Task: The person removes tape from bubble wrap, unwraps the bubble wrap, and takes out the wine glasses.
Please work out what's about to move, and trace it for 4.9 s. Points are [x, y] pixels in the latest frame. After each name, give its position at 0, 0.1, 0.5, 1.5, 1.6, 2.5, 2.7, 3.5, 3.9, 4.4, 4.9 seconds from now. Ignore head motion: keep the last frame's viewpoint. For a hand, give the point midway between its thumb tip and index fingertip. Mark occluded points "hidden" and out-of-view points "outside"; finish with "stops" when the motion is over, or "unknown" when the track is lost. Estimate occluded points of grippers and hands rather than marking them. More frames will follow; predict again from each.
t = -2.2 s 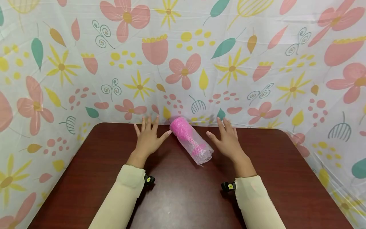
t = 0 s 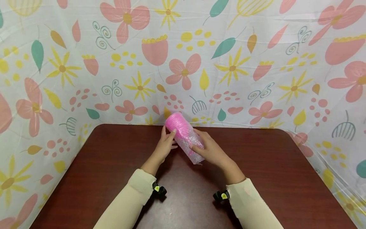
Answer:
bubble-wrapped pink wine glass: [185, 137] [185, 137] [181, 136] [188, 145] [189, 146] [185, 149] stops
left hand: [175, 126] [175, 126] [174, 125] [187, 128] [188, 128] [186, 127] [184, 126] [186, 127] [185, 127] [182, 126] [183, 123]
right hand: [198, 138] [197, 139] [193, 142] [204, 127] stops

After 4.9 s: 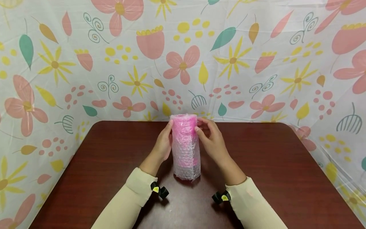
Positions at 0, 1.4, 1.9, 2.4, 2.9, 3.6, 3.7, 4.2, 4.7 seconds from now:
left hand: [182, 120] [184, 123] [186, 123] [184, 122] [185, 123] [186, 124] stops

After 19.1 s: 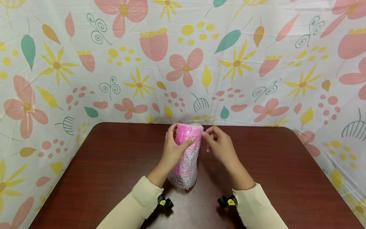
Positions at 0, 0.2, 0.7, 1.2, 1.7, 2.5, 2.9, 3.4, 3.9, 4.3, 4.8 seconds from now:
bubble-wrapped pink wine glass: [185, 155] [186, 156] [186, 156] [189, 156] [191, 160] [188, 158] stops

